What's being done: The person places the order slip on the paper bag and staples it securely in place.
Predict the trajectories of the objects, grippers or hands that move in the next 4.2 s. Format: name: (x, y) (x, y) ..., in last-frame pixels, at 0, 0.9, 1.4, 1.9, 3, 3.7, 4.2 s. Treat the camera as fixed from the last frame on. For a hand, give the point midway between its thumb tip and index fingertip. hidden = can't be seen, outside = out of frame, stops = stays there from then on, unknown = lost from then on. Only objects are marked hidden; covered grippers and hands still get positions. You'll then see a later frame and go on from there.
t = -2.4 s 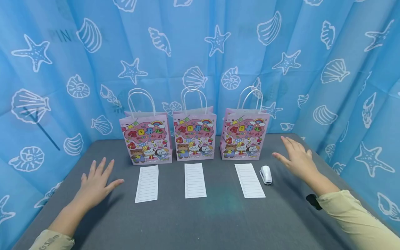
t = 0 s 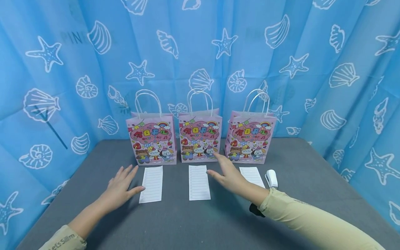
white lined order slip: (151, 184) (151, 184) (151, 184) (151, 184) (151, 184) (153, 180) (155, 172)
left hand: (145, 177) (148, 181) (148, 181) (148, 180) (152, 181) (150, 176) (150, 169)
right hand: (214, 162) (193, 171) (180, 173) (172, 175) (165, 181) (167, 174) (168, 163)

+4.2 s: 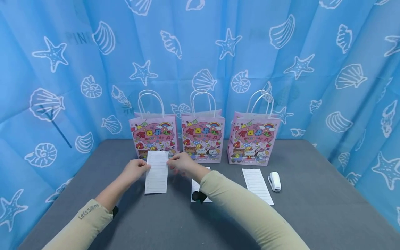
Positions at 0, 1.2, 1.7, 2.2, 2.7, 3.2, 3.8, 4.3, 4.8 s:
white lined order slip: (157, 172) (155, 151) (155, 142) (156, 138) stops
left hand: (152, 169) (145, 138) (141, 114) (149, 110) (152, 113) (154, 115) (151, 123) stops
right hand: (170, 164) (168, 142) (168, 134) (167, 130) (170, 114) (166, 118) (166, 119) (182, 114) (216, 110)

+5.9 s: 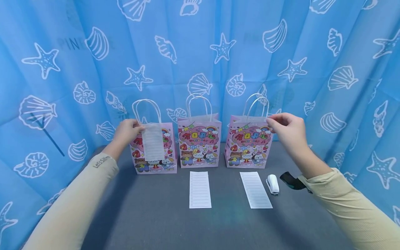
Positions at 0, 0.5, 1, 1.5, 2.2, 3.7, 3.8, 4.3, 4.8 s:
small white stapler: (273, 184) (273, 184) (273, 184) (273, 184) (273, 184) (272, 184) (272, 183) (271, 173) (263, 166)
right hand: (272, 118) (283, 129) (284, 145) (285, 157) (285, 170) (276, 185) (276, 184) (274, 173) (266, 167)

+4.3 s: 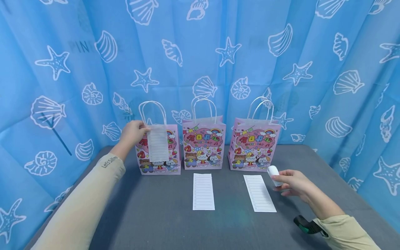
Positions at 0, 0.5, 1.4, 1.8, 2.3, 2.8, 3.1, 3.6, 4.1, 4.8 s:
small white stapler: (275, 176) (267, 169) (255, 160) (249, 157) (241, 152) (237, 150) (235, 149) (231, 150) (222, 143) (209, 135)
right hand: (278, 177) (270, 170) (259, 158) (253, 156) (245, 150) (240, 146) (240, 143) (234, 141) (226, 138) (212, 133)

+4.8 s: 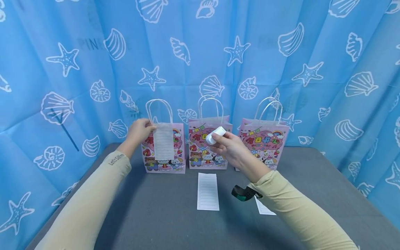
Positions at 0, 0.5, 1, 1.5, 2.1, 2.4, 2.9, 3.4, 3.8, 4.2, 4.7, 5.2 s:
small white stapler: (216, 135) (207, 131) (195, 128) (182, 128) (172, 123) (165, 119) (161, 119) (160, 122) (161, 122) (160, 123) (168, 109) (202, 109)
right hand: (218, 133) (209, 129) (197, 126) (183, 128) (172, 123) (165, 121) (161, 120) (162, 125) (164, 124) (163, 125) (168, 111) (200, 109)

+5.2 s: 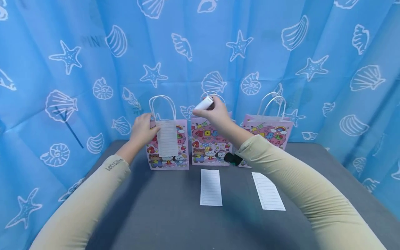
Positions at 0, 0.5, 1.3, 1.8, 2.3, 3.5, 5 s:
small white stapler: (204, 106) (232, 112) (256, 124) (266, 132) (276, 139) (302, 163) hidden
left hand: (160, 121) (153, 125) (151, 133) (155, 139) (161, 148) (177, 165) (191, 179)
right hand: (202, 106) (233, 109) (257, 119) (266, 124) (277, 131) (310, 156) unknown

